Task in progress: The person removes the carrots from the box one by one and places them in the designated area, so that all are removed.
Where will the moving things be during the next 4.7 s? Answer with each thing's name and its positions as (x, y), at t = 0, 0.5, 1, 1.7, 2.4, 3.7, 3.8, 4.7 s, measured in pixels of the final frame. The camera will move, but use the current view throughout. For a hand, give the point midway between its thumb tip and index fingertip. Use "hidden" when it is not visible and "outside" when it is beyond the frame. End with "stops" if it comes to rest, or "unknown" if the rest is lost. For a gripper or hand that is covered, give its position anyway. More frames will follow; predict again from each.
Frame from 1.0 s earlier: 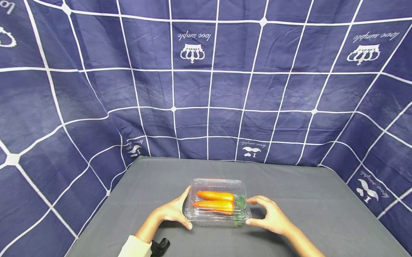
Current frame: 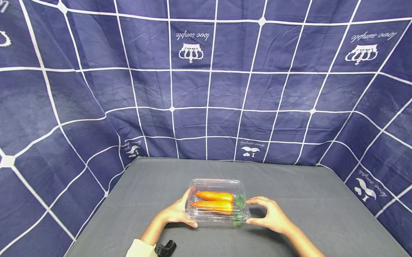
clear plastic box lid: (217, 198) (216, 190) (217, 176) (217, 165) (217, 161) (216, 171) stops
right hand: (246, 216) (246, 204) (247, 182) (246, 162) (240, 160) (238, 177) (239, 175) (222, 187)

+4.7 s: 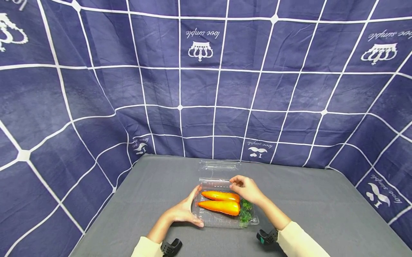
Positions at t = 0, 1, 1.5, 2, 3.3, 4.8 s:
orange carrot with green leaves: (223, 196) (223, 196) (223, 196) (224, 184) (259, 164) (270, 192)
right hand: (229, 187) (223, 200) (223, 201) (224, 192) (258, 171) (270, 196)

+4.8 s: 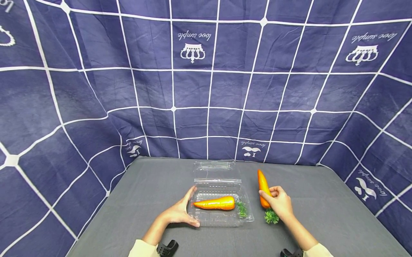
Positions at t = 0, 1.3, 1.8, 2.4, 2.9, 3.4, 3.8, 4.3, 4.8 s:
orange carrot with green leaves: (264, 190) (260, 197) stops
orange carrot with green leaves: (216, 203) (216, 203) (216, 203) (216, 203) (216, 203) (216, 203) (216, 204) (219, 193) (235, 177)
right hand: (264, 194) (261, 198) (255, 188) (230, 190) (220, 199) (220, 207) (219, 208) (221, 200) (235, 184)

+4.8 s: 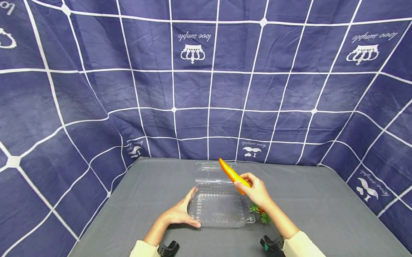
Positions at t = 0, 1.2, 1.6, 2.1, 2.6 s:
orange carrot with green leaves: (235, 177) (277, 183) (285, 188) (287, 193) (286, 195)
right hand: (235, 184) (279, 190) (287, 193) (291, 199) (289, 201)

